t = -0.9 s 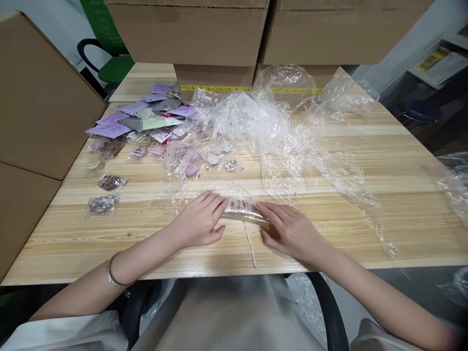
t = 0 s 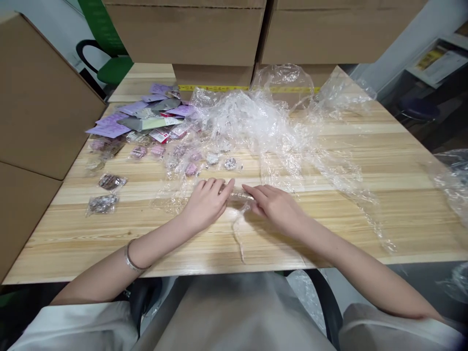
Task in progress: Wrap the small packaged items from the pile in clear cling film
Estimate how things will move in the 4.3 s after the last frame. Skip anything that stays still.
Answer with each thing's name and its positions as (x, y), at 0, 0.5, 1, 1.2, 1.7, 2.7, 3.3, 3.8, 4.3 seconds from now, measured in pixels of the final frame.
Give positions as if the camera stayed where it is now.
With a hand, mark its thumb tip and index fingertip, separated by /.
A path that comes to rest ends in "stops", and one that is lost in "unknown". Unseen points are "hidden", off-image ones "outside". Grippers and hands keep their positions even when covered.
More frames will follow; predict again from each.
long gold packet: (240, 198) (238, 188) (241, 190) (245, 189) (249, 191) (326, 93) (413, 80) (347, 110) (382, 102)
clear cling film sheet: (240, 199) (238, 188) (241, 190) (245, 188) (250, 190) (326, 92) (414, 79) (350, 106) (382, 102)
clear cling film sheet: (344, 180) (344, 180) (344, 180) (344, 180) (344, 180) (344, 180) (344, 180) (332, 192) (320, 193)
left hand: (225, 198)/(233, 182) (217, 191)/(230, 166) (229, 189)/(225, 173) (232, 193)/(229, 181) (233, 195)/(230, 192) (231, 185)/(235, 193) (235, 200)/(242, 205) (312, 124)/(288, 68) (273, 164)/(281, 164)
right hand: (255, 201)/(243, 187) (254, 193)/(243, 177) (270, 180)/(261, 164) (262, 183)/(279, 146) (256, 199)/(244, 184) (321, 88)/(323, 86) (400, 91)/(400, 81) (350, 116)/(344, 105) (396, 87)/(379, 94)

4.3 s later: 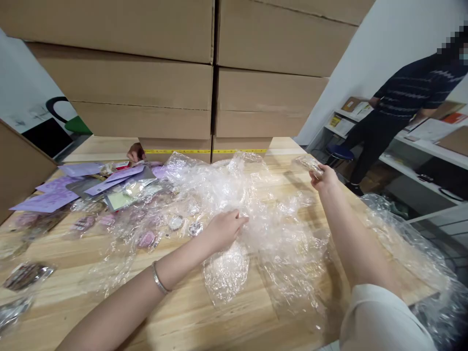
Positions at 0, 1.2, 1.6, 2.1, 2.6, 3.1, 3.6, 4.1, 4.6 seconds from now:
long gold packet: (310, 167) (271, 166) stops
clear cling film sheet: (310, 167) (274, 163) hidden hidden hidden hidden hidden hidden hidden
clear cling film sheet: (285, 249) (250, 189) (266, 160) (176, 216) (192, 278) (205, 293) (209, 298) (235, 281) (231, 284)
small silver trinket packet: (13, 314) (13, 314) (13, 314) (13, 314) (13, 314) (13, 314) (13, 314) (8, 305) (2, 295)
small brown trinket packet: (28, 276) (28, 276) (28, 276) (28, 276) (28, 276) (28, 276) (28, 276) (28, 276) (53, 274)
left hand: (237, 225)/(246, 222) (230, 203)/(227, 193) (256, 204)/(244, 175) (138, 198)/(180, 190) (119, 256)/(145, 248) (100, 258)/(129, 245) (113, 277)/(139, 246) (53, 287)/(29, 270) (41, 291)/(23, 273)

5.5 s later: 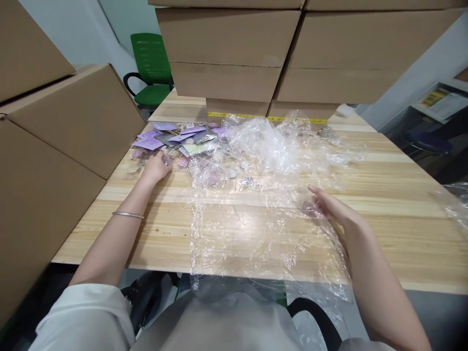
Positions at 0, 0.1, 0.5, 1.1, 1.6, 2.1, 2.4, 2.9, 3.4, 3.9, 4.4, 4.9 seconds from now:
clear cling film sheet: (263, 234) (263, 236) (264, 233) (268, 235) (266, 237) (268, 238) (263, 239) (262, 217) (261, 218) (256, 219) (251, 224) (251, 214)
small silver trinket packet: (165, 158) (184, 170) (269, 224) (256, 224) (243, 220) (243, 220) (243, 220) (243, 220) (243, 220) (245, 230) (239, 232) (239, 219)
small brown trinket packet: (165, 158) (184, 170) (272, 224) (262, 225) (255, 228) (255, 228) (255, 228) (255, 228) (255, 228) (254, 233) (250, 235) (252, 220)
left hand: (171, 166)/(165, 159) (168, 163)/(163, 155) (273, 234)/(279, 227) (256, 236)/(267, 214) (197, 232)/(209, 226) (191, 241)/(209, 232) (197, 254)/(215, 255) (198, 205)/(190, 225) (205, 214)/(205, 206) (227, 236)/(246, 218) (203, 232)/(213, 228) (206, 200)/(203, 200)
right hand: (306, 188)/(313, 204) (301, 196)/(316, 213) (305, 196)/(314, 212) (328, 215)/(313, 209) unknown

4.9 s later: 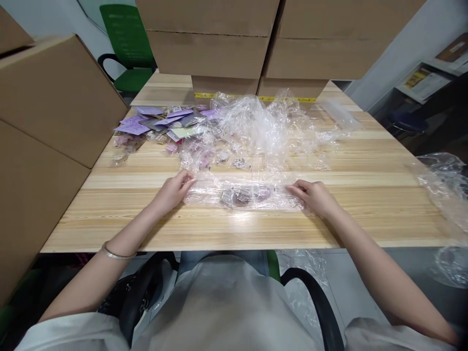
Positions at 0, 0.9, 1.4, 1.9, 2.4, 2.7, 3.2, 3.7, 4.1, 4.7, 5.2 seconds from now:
clear cling film sheet: (243, 193) (242, 191) (221, 191) (219, 194) (221, 194) (241, 194) (239, 201) (246, 204) (245, 188) (250, 196) (354, 134)
small silver trinket packet: (230, 197) (233, 193) (230, 195) (227, 198) (223, 198) (239, 196) (242, 207) (246, 208) (245, 188) (249, 197) (353, 134)
small brown trinket packet: (243, 197) (246, 195) (240, 197) (233, 198) (231, 199) (241, 196) (244, 208) (247, 207) (246, 188) (251, 196) (352, 135)
left hand: (197, 182)/(194, 183) (255, 217)/(262, 196) (250, 218)/(252, 202) (197, 209)/(198, 212) (198, 192)/(202, 198) (228, 201)/(236, 197) (242, 219)/(249, 207) (240, 217)/(245, 195) (244, 195)/(246, 190) (243, 191)/(241, 188) (231, 183)/(235, 166)
right hand: (287, 188)/(296, 196) (309, 186)/(306, 191) (241, 186)/(236, 191) (244, 195)/(238, 187) (244, 202)/(237, 199) (244, 201)/(240, 197) (252, 230)/(238, 200) (253, 208)/(240, 201) (249, 199)/(246, 170) (246, 206)/(249, 196) (347, 149)/(346, 145)

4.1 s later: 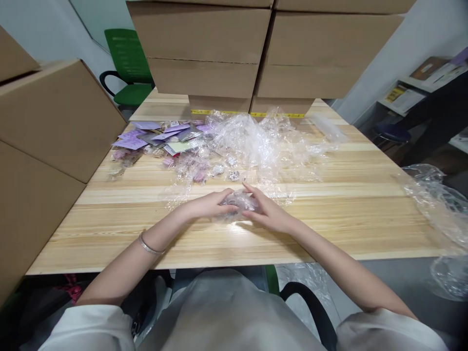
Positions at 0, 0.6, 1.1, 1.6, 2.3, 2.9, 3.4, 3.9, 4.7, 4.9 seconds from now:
clear cling film sheet: (239, 204) (244, 212) (338, 152) (323, 134) (308, 117) (308, 117) (308, 117) (308, 117) hidden hidden
small silver trinket packet: (239, 204) (242, 212) (334, 156) hidden hidden hidden hidden hidden hidden hidden
small brown trinket packet: (241, 204) (244, 212) (334, 156) hidden hidden hidden hidden hidden hidden hidden
clear cling film sheet: hidden hidden (266, 177) (266, 177) (264, 176) (234, 177) (220, 221) (219, 223) (207, 227) (201, 230)
crumpled heap of cling film: (250, 140) (250, 140) (250, 140) (250, 140) (250, 140) (257, 139) (243, 143) (239, 143) (273, 139) (273, 139)
left hand: (239, 210)/(241, 204) (238, 205)/(236, 201) (226, 199)/(229, 182) (214, 189)/(218, 176) (227, 199)/(233, 191) (204, 176)/(226, 181) (224, 197)/(218, 198) (201, 192)/(203, 194) (177, 185)/(192, 190) (166, 187)/(186, 185)
right hand: (244, 214)/(241, 185) (242, 221)/(244, 210) (334, 165)/(334, 160) unknown

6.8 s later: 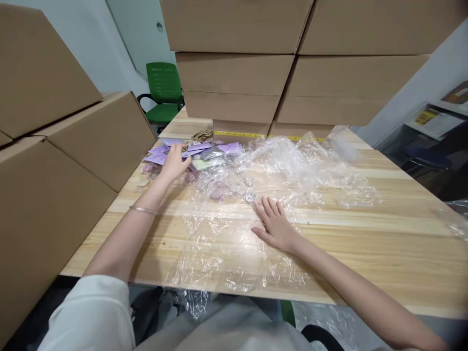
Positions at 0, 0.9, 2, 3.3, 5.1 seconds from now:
clear cling film sheet: (234, 244) (238, 256) (238, 256) (238, 256) hidden
flat purple packets: (159, 155) (255, 219) (241, 243) (255, 255) (255, 255)
pale green foil packet: (205, 164) (205, 164) (203, 164) (252, 232) (251, 227)
left hand: (190, 158)/(187, 148) (243, 226)/(252, 216) (214, 176)/(221, 171) (235, 238)/(223, 245) unknown

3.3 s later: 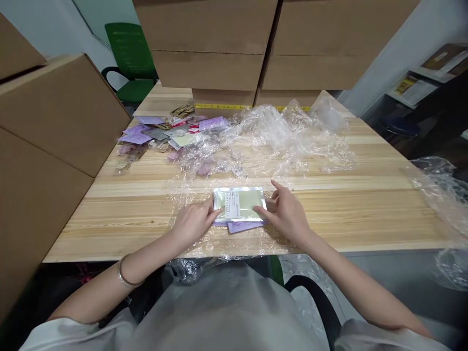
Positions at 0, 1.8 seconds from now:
right hand: (258, 209)/(268, 184) (249, 201)/(239, 194)

